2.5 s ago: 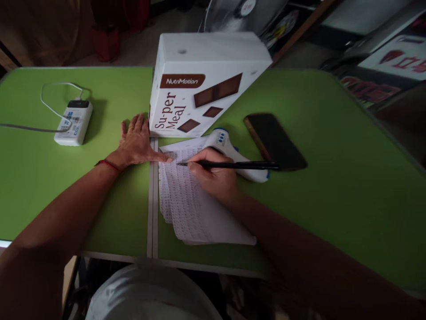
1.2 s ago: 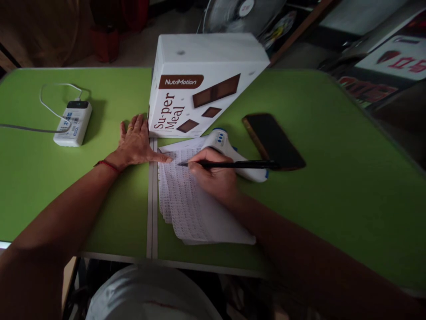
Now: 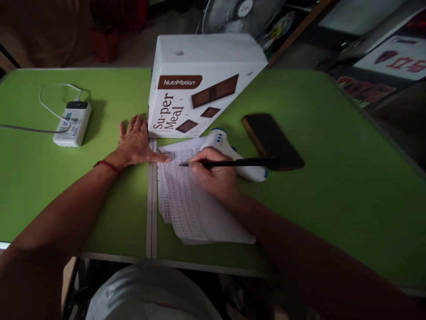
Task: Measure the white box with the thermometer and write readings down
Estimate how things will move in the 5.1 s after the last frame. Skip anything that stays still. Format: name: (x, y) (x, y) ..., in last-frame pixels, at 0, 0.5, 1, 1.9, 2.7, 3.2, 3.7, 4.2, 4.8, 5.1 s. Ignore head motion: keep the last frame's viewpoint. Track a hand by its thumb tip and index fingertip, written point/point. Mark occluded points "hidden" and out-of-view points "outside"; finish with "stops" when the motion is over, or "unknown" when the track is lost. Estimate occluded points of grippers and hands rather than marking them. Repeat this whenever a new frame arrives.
white Super Meal box: (196, 86) hidden hidden (211, 104) (219, 107) (218, 107) stops
black pen: (229, 163) (208, 180) (217, 201) stops
white and blue infrared thermometer: (230, 152) (230, 152) (225, 146) (251, 143) (240, 142) (243, 142) (247, 141) (246, 142) (244, 140) (241, 138)
right hand: (190, 163)/(192, 167) (203, 164)/(181, 165) (226, 160)/(227, 153) (218, 156)/(219, 155) (206, 152)/(212, 152) (211, 146)/(214, 154) (214, 144)/(211, 152) (213, 147)/(213, 149) (209, 145)/(215, 151) (206, 146)/(210, 151)

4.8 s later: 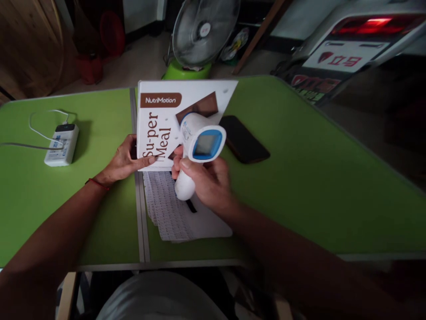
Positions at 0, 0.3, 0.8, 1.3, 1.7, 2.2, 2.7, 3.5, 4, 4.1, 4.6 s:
white Super Meal box: (178, 123) (177, 123) (176, 123) (176, 123) (153, 109) (154, 111) (151, 113) stops
black pen: (189, 204) (189, 204) (189, 204) (189, 204) (189, 204) (189, 204) (189, 204) (183, 184) (211, 163) (223, 173) (204, 163)
left hand: (153, 162)/(146, 141) (153, 162)/(146, 140) (152, 162)/(145, 139) (153, 162)/(145, 139) (141, 149)/(129, 130) (141, 149)/(133, 128) (122, 137)/(101, 110) (245, 290)/(231, 277) (200, 218)/(195, 220) (192, 208)/(190, 208) (186, 203)/(172, 182)
right hand: (169, 158)/(178, 161) (167, 159)/(175, 162) (167, 156)/(174, 159) (167, 157)/(173, 160) (182, 167)/(187, 163) (197, 164)/(193, 156) (190, 160)/(186, 158) (173, 178)/(167, 174) (189, 157)/(186, 150) (192, 154)/(179, 156) (173, 168)/(174, 168)

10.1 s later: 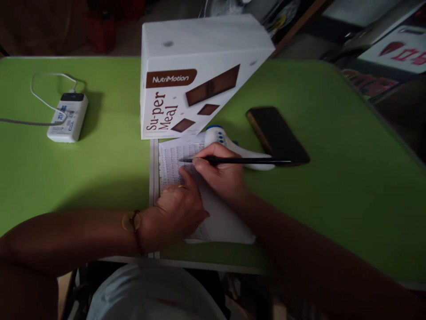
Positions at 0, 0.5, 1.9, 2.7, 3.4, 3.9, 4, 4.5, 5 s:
black pen: (236, 161) (238, 160) (239, 160) (234, 162) (236, 162) (236, 162) (236, 162) (238, 160) (245, 162)

